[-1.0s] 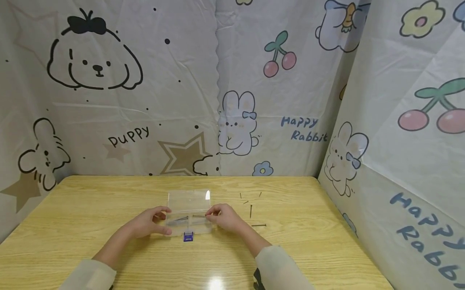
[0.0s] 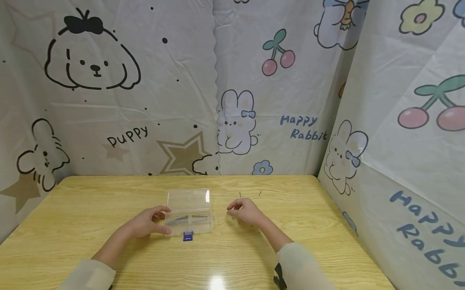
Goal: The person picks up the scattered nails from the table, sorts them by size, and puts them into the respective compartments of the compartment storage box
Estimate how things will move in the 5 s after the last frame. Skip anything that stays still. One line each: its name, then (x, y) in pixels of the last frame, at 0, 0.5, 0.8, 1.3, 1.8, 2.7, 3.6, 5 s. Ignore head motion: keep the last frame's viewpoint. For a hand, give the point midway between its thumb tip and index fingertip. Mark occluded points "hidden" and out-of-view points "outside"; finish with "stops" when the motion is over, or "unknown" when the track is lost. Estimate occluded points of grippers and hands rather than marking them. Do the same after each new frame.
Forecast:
long metal nail: (259, 225) (259, 225) (259, 225) (258, 224) (258, 224) (249, 221) (230, 214) (204, 213)
right hand: (227, 209) (247, 213) (257, 215) (263, 222) (263, 221) (254, 218) (236, 212) (210, 213)

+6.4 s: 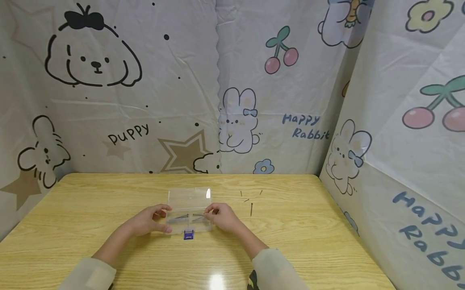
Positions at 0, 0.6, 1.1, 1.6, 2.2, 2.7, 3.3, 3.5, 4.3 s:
right hand: (205, 213) (205, 213) (207, 212) (224, 207) (246, 203) (253, 204) stops

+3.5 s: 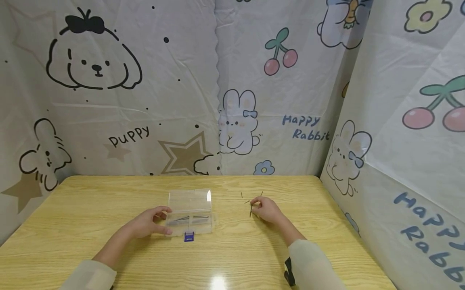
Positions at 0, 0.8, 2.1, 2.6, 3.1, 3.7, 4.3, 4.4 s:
long metal nail: (251, 211) (250, 213) (245, 210) (238, 209) (227, 209) (213, 211) (203, 213) (202, 214)
right hand: (250, 205) (250, 207) (251, 209) (244, 207) (234, 207) (220, 210) (210, 212) (208, 213)

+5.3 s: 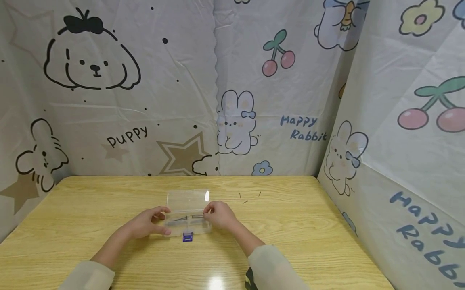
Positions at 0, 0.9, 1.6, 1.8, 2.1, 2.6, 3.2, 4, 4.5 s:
right hand: (205, 213) (215, 208) (241, 202) (245, 202) stops

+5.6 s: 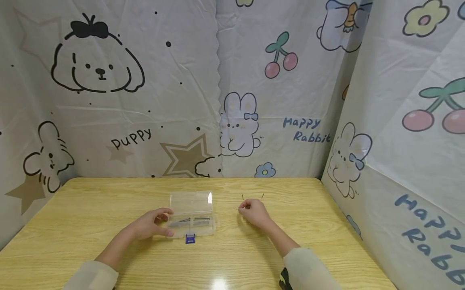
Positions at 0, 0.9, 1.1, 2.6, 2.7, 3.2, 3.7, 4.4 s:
short metal nail: (237, 209) (224, 212) (221, 213) (199, 225) (199, 225) (198, 226) (199, 227) hidden
right hand: (239, 208) (227, 211) (223, 213) (201, 223) (201, 223) (201, 224) (201, 225) (213, 215)

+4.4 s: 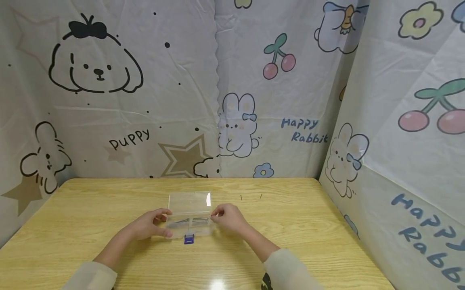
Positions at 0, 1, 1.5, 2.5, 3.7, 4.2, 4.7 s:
right hand: (212, 215) (256, 197) (264, 195) (261, 194) (260, 197) stops

